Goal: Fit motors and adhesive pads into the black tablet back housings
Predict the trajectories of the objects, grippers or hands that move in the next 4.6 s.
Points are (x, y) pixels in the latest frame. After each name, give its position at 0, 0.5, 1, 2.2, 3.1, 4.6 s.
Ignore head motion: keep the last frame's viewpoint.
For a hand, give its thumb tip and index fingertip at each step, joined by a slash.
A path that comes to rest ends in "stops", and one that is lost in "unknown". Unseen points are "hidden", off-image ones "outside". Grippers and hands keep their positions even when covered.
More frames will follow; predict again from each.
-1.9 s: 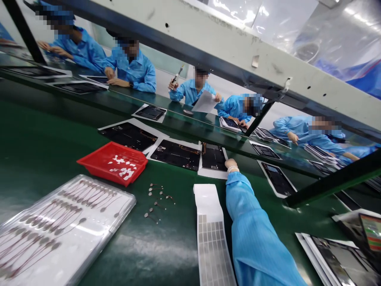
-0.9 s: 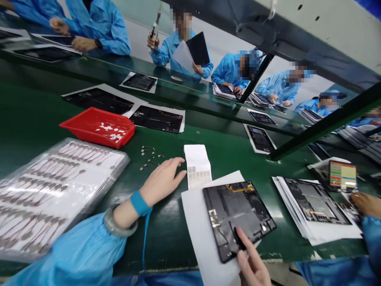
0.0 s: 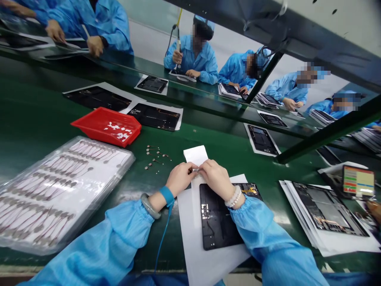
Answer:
white strip of adhesive pads: (196, 163) (196, 165) (196, 166) (195, 165) (197, 171) (197, 171)
small grey adhesive pad: hidden hidden hidden (196, 172) (204, 224) (202, 225)
left hand: (196, 172)/(198, 170) (197, 172)/(198, 171) (197, 171)/(198, 173) (197, 175)/(197, 171) (201, 252)/(204, 251) (193, 245)/(200, 237)
right hand: (200, 171)/(201, 171) (202, 170)/(200, 170) (203, 173)/(199, 173) (200, 171)/(199, 173) (211, 218)/(209, 224) (208, 221)/(206, 227)

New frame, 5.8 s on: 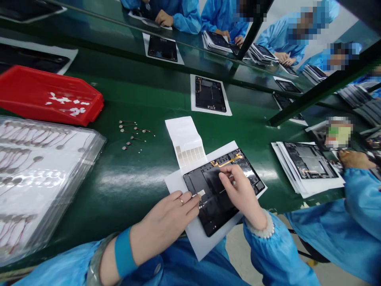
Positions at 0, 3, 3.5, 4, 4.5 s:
black tablet back housing: (210, 95) (220, 194) (211, 196) stops
white paper sheet: (199, 105) (194, 235) (162, 196) stops
white strip of adhesive pads: (186, 145) (186, 145) (181, 140) stops
left hand: (191, 211)/(197, 209) (174, 188)/(172, 177) (177, 154)/(179, 145) (176, 155)/(180, 149) (177, 154)/(180, 148)
right hand: (220, 175)/(218, 172) (231, 244)/(218, 230) (184, 146)/(181, 143) (181, 150)/(181, 149) (183, 152)/(184, 147)

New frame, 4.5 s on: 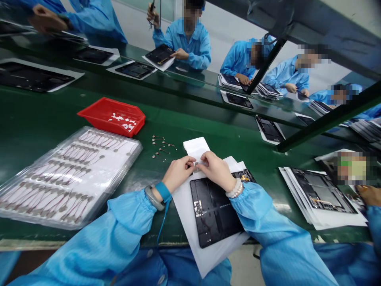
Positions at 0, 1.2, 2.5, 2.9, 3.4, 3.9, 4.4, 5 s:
small grey adhesive pad: (196, 165) (200, 212) (199, 212) (198, 211) (201, 210) stops
left hand: (194, 166)/(196, 162) (188, 224)/(197, 222) (188, 227)/(197, 222) (192, 228)/(199, 224) (193, 222)/(198, 223) (198, 223)/(196, 222) (199, 223)/(195, 217) (162, 156)/(163, 153)
right hand: (199, 165)/(200, 161) (203, 208)/(203, 215) (203, 207)/(203, 215) (203, 208)/(203, 215) (219, 188)/(218, 194) stops

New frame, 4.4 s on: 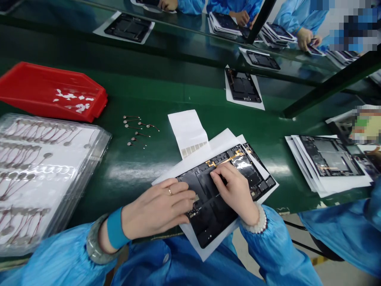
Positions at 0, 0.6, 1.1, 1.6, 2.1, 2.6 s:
coin motor with wires: hidden hidden hidden (213, 215) (229, 246) (251, 198)
left hand: (192, 216)/(188, 209) (134, 142)/(137, 138) (137, 131)/(147, 137) (222, 223)/(205, 205) (229, 228)/(211, 227) (213, 218)/(210, 214)
right hand: (214, 173)/(213, 178) (214, 172)/(214, 178) (214, 170)/(214, 175) (215, 225)/(208, 215) (240, 247)/(235, 247) (252, 193)/(252, 198)

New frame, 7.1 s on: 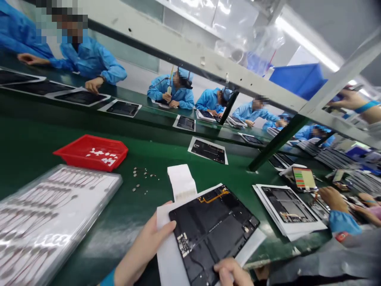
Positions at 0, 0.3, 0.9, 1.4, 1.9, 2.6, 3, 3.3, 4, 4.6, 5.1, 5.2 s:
black tablet back housing: (213, 232) (206, 241) (203, 239) stops
white paper sheet: (170, 254) (161, 274) outside stops
small grey adhesive pad: hidden hidden hidden hidden (197, 191) (183, 220) (184, 233) (178, 244) (177, 244) (179, 243) stops
left hand: (178, 216)/(173, 202) (166, 217)/(161, 200) (191, 193)/(191, 186) (192, 190)/(190, 192) (190, 199)/(193, 185) (181, 222)/(178, 236) (169, 243)/(174, 237) (167, 260)/(174, 259) (167, 262)/(175, 258) (172, 266)/(173, 265) (174, 262)/(176, 262) (175, 259)/(174, 262)

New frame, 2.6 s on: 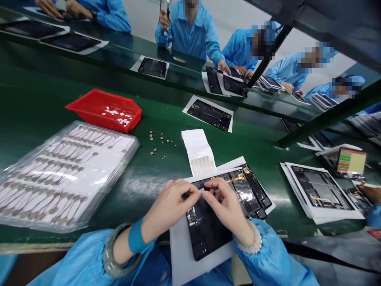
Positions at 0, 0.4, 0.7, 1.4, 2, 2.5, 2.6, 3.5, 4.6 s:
small grey adhesive pad: (201, 191) (201, 202) (195, 209) (194, 209) (196, 208) (199, 208) (199, 208) (199, 208) hidden
left hand: (199, 192)/(196, 203) (187, 209)/(192, 202) (185, 222)/(191, 220) (185, 223)/(192, 219) (190, 228)/(191, 224) (191, 223)/(193, 221) (192, 220)/(192, 222) (193, 223)/(190, 218) (206, 203)/(202, 214)
right hand: (205, 192)/(204, 190) (204, 199)/(205, 206) (199, 206)/(199, 214) (200, 206)/(199, 213) (201, 204)/(202, 214) (215, 192)/(212, 199) (215, 192)/(213, 200) (215, 193)/(214, 202) (216, 211)/(211, 206)

